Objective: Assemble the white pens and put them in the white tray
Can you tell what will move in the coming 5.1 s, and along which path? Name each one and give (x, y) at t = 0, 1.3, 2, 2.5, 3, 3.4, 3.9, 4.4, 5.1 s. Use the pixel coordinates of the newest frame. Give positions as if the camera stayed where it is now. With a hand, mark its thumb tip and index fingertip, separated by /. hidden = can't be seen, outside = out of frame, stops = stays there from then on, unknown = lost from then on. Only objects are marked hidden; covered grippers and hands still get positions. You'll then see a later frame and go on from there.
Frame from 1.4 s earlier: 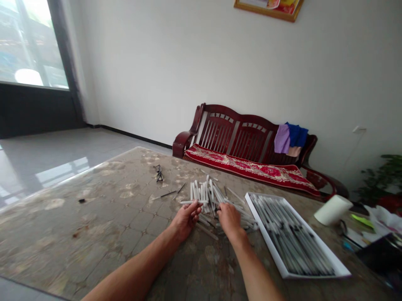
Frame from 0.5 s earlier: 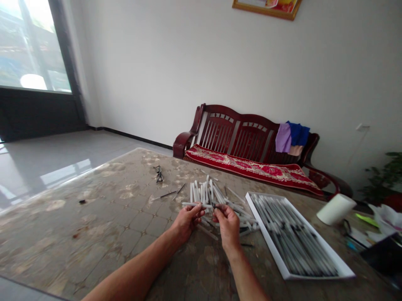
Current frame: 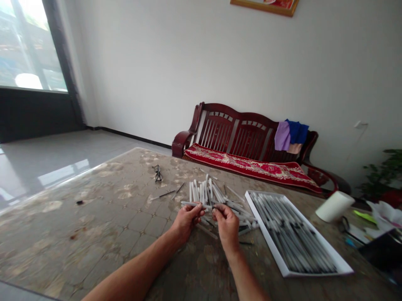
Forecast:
white pen: (197, 205) (200, 208) (199, 207) (203, 206) (180, 193) (177, 191) (185, 193) (192, 197) (194, 200)
translucent pen cap: hidden hidden hidden hidden hidden hidden (209, 196) (209, 200) (214, 204)
left hand: (204, 204)/(201, 205) (207, 209)/(203, 210) (207, 209)/(204, 211) (203, 208)/(201, 215) (186, 194)/(188, 197) (184, 188)/(184, 191) (190, 190)/(189, 194) (195, 194)/(195, 199) (198, 198)/(197, 202)
right hand: (215, 209)/(214, 208) (216, 209)/(213, 221) (217, 209)/(214, 222) (219, 204)/(215, 218) (208, 181)/(206, 183) (202, 181)/(199, 182) (212, 199)/(208, 196) (212, 201)/(206, 199) (215, 205)/(211, 202)

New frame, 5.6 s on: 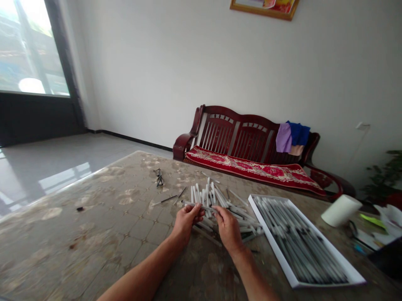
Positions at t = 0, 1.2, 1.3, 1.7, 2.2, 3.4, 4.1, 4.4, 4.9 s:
white pen: (200, 207) (203, 207) (203, 208) (201, 210) (276, 204) hidden hidden hidden hidden
white pen: hidden hidden hidden hidden hidden (198, 212) (188, 204) stops
left hand: (202, 204)/(201, 209) (205, 207)/(203, 207) (205, 207)/(203, 207) (207, 213)/(207, 208) (212, 229)/(212, 236) (209, 213)/(210, 215) (192, 201)/(191, 203) stops
right hand: (217, 214)/(212, 208) (218, 206)/(220, 208) (217, 206)/(219, 209) (214, 204)/(214, 206) (279, 205)/(278, 209) (211, 222)/(208, 222) (229, 197)/(230, 197) (228, 199)/(230, 198) (232, 197)/(230, 196)

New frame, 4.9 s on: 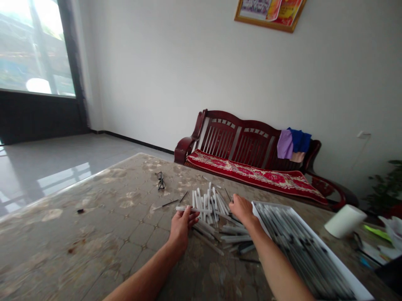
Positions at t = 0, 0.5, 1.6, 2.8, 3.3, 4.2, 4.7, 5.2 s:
white pen: (187, 209) (189, 209) (193, 207) (201, 214) (203, 215) (205, 217) stops
thin ink refill: (227, 195) (225, 217) hidden hidden hidden hidden hidden hidden
left hand: (191, 206)/(191, 209) (188, 208)/(190, 209) (190, 207)/(190, 208) (201, 211)/(199, 213) (203, 212)/(201, 216) (205, 213)/(203, 218) stops
right hand: (233, 204)/(232, 202) (239, 225)/(234, 224) (220, 220)/(218, 219) (225, 221)/(225, 219) (226, 220)/(224, 220) (226, 221)/(223, 230) stops

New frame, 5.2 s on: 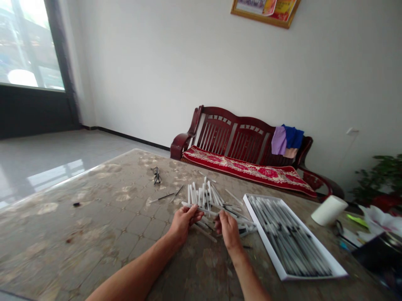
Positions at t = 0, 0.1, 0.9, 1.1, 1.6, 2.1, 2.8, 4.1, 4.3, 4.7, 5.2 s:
white pen: (200, 209) (200, 209) (206, 212) (256, 191) hidden hidden hidden hidden hidden hidden hidden
thin ink refill: hidden hidden hidden hidden hidden hidden hidden hidden hidden (215, 206) (224, 207)
left hand: (200, 205)/(198, 210) (200, 205)/(198, 211) (202, 208)/(200, 206) (196, 209)/(197, 204) (187, 212)/(190, 207) (192, 215)/(196, 212) (195, 217)/(198, 217) (194, 202)/(192, 206) (193, 202)/(192, 206) (193, 204)/(192, 207) (193, 207)/(193, 208)
right hand: (220, 210)/(216, 221) (219, 211)/(217, 221) (222, 216)/(220, 225) (264, 204)/(261, 211) (289, 217)/(289, 220) (237, 213)/(236, 214) (231, 220)/(230, 219) (218, 220)/(214, 222) (217, 223)/(213, 220) (222, 208)/(220, 203) (231, 206)/(230, 207)

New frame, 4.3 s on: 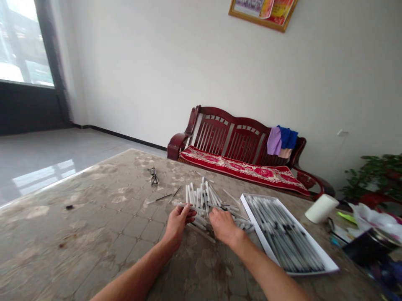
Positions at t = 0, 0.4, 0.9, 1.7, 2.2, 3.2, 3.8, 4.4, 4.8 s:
white pen: (188, 207) (190, 208) (191, 208) (189, 203) (188, 205) (195, 209) stops
thin ink refill: hidden (214, 206) (223, 207) hidden hidden hidden hidden hidden hidden
left hand: (192, 203)/(191, 207) (191, 205)/(191, 208) (192, 208)/(192, 209) (187, 203)/(186, 204) (188, 204)/(187, 205) (197, 208)/(196, 208) (200, 208)/(196, 209) stops
right hand: (215, 223)/(211, 221) (220, 208)/(219, 204) (229, 206)/(228, 208) (218, 211)/(213, 211) (211, 207)/(210, 207) (213, 214)/(216, 210) (213, 216)/(214, 212) (214, 213)/(212, 223) (216, 213)/(213, 224)

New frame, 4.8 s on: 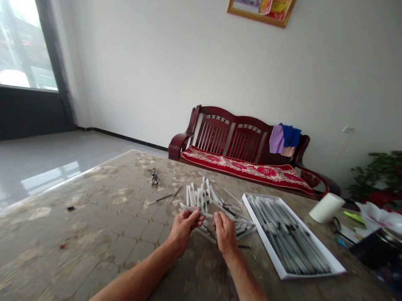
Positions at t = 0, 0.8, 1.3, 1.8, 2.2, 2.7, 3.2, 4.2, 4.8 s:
white pen: (197, 211) (198, 211) (198, 213) (197, 213) (195, 215) (178, 201) (177, 200) (195, 205) (206, 211)
left hand: (201, 209)/(198, 211) (202, 210)/(199, 212) (203, 212)/(200, 214) (202, 211)/(199, 216) (197, 219)/(201, 214) (185, 201)/(185, 202) (184, 200)/(184, 201) (192, 203)/(192, 205) (203, 219)/(202, 208)
right hand: (216, 213)/(214, 224) (216, 212)/(212, 221) (214, 214)/(212, 224) (212, 215)/(211, 230) (208, 220)/(207, 234) (213, 199)/(209, 198) (196, 193)/(196, 193) (208, 202)/(210, 204) (220, 206)/(217, 207)

